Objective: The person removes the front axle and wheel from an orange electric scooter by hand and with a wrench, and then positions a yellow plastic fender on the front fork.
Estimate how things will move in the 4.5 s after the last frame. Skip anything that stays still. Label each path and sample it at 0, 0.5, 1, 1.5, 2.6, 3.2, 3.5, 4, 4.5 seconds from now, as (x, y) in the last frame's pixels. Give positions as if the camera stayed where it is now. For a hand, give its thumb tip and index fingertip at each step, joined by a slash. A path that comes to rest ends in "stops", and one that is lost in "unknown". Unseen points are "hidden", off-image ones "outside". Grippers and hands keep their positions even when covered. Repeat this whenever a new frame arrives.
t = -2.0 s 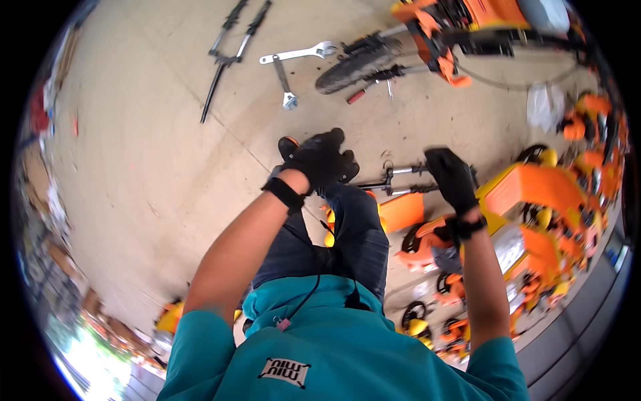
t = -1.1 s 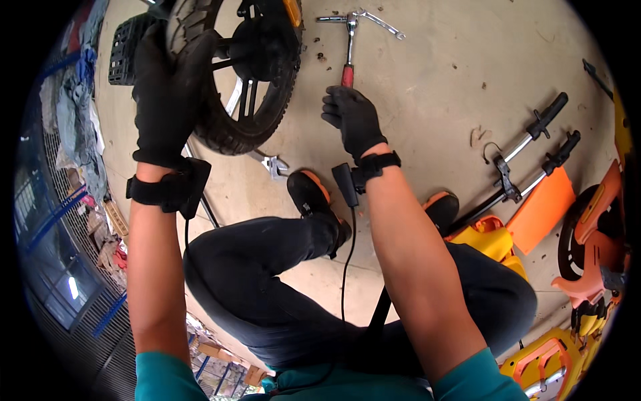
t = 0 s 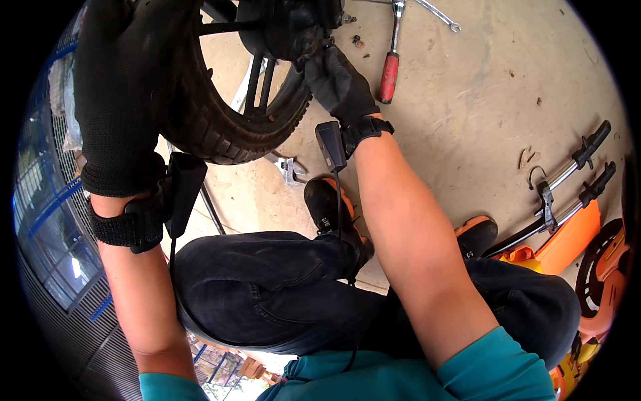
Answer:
left hand: (159, 29)/outside outside outside (171, 29)/outside (171, 32)/outside (155, 19)/outside (156, 20)/outside (140, 31)/outside (149, 20)/outside
right hand: (336, 51)/(324, 44) (337, 47)/(324, 44) (342, 50)/(328, 42) (336, 50)/(326, 46) (334, 50)/(321, 49) (329, 53)/(317, 44) (333, 43)/(319, 45) (320, 55)/(312, 51) (339, 48)/(322, 39)

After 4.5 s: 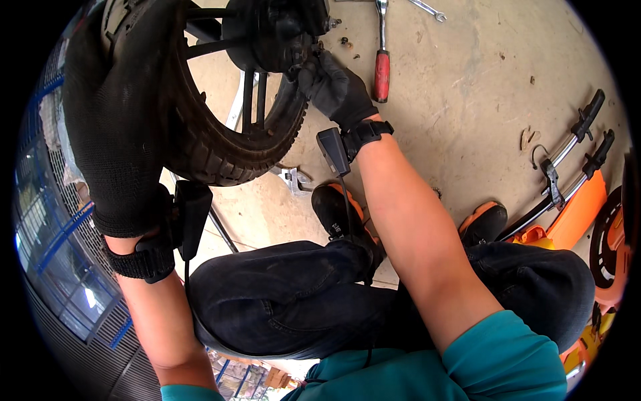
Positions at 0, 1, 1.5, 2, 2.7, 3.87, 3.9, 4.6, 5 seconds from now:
left hand: (132, 51)/(119, 14) (145, 62)/(123, 18) (155, 64)/(137, 14) (139, 57)/(119, 15) (149, 66)/(147, 14) (150, 65)/(150, 18) (150, 66)/(149, 18) (155, 64)/(143, 14) (145, 65)/(124, 19)

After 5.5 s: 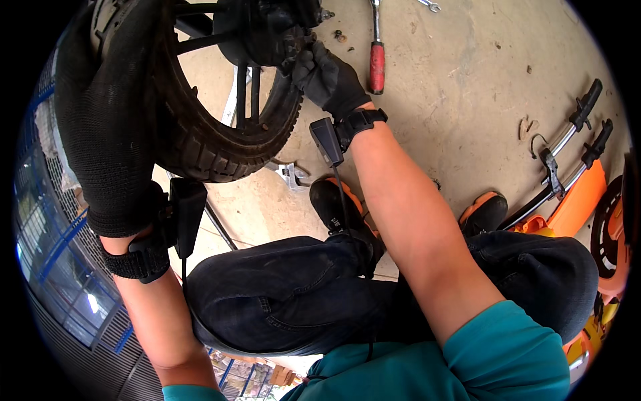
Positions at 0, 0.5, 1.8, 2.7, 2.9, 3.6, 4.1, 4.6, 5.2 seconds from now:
orange and yellow electric scooter: (252, 30) (253, 29) (261, 24) (232, 42) (233, 65) (250, 36) (234, 29) hidden hidden
left hand: (131, 63)/(121, 20) (135, 63)/(139, 7) (138, 46)/outside (106, 94)/(103, 62) (151, 24)/outside outside outside outside unknown
right hand: (319, 45)/(306, 42) (311, 38)/(306, 47) (313, 35)/(297, 43) (308, 45)/(290, 42) (300, 67)/(296, 54) (312, 45)/(317, 44) (306, 48)/(312, 54) (431, 96)/(422, 101) unknown

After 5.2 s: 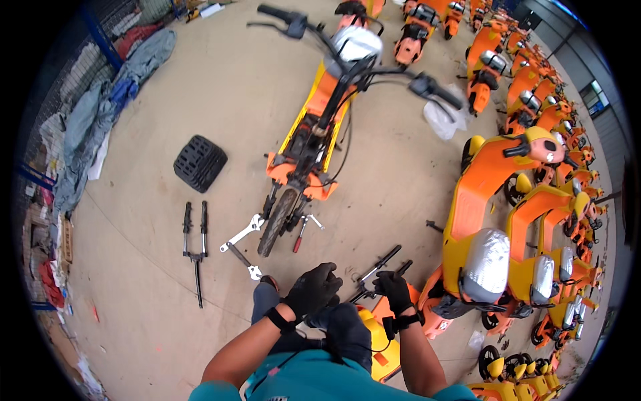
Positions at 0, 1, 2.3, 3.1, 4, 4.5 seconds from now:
orange and yellow electric scooter: (309, 140) (347, 88) (334, 73) (328, 101) (326, 114) (322, 116)
left hand: (341, 283)/(334, 269) (423, 110)/(427, 116) (398, 54)/(383, 59) (405, 81)/(407, 81) (405, 94)/(403, 95) (403, 94)/(405, 92)
right hand: (382, 274)/(378, 275) (440, 114)/(440, 114) (398, 60)/(398, 74) (230, 39)/(218, 38) (230, 45)/(214, 46) (223, 51)/(211, 52)

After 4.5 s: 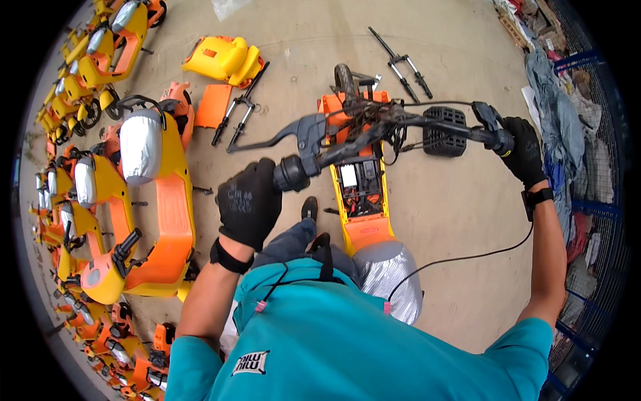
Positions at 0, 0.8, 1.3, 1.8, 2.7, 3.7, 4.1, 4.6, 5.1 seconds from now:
orange and yellow electric scooter: (362, 188) (357, 205) (371, 210) (386, 210) (375, 194) (369, 172) (372, 165) (367, 161) (364, 162)
left hand: (273, 181)/(271, 176) (284, 214)/(285, 200) (273, 202)/(273, 174) (277, 195)/(278, 156) (279, 177)/(272, 139) (275, 166)/(269, 132) (269, 155)/(267, 115) (269, 151)/(266, 116) (274, 146)/(275, 111)
right hand: (499, 144)/(504, 123) (502, 171)/(513, 152) (497, 175)/(513, 145) (499, 173)/(508, 156) (499, 163)/(512, 129) (496, 150)/(508, 134) (495, 150)/(507, 114) (500, 146)/(508, 130) (499, 148)/(509, 135)

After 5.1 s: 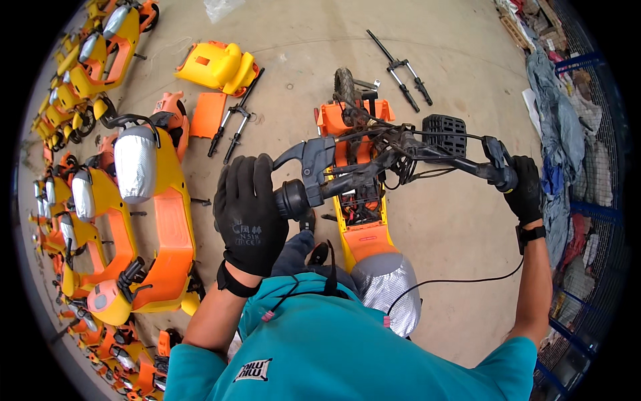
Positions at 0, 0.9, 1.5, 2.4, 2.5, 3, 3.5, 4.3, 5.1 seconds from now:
orange and yellow electric scooter: (361, 203) (351, 207) (337, 215) (353, 220) (352, 215) (351, 219) (368, 222) stops
left hand: (268, 194)/(266, 160) (278, 186)/(278, 169) (276, 174)/(268, 134) (261, 188)/(262, 156) (259, 180)/(261, 148) (258, 191)/(257, 157) (266, 205)/(260, 165) (264, 184)/(258, 144) (262, 181)/(254, 144)
right hand: (500, 175)/(512, 163) (502, 165)/(516, 135) (508, 161)/(515, 143) (507, 164)/(514, 148) (509, 155)/(516, 138) (506, 155)/(512, 134) (500, 172)/(509, 144) (505, 160)/(510, 142) (501, 144)/(509, 120)

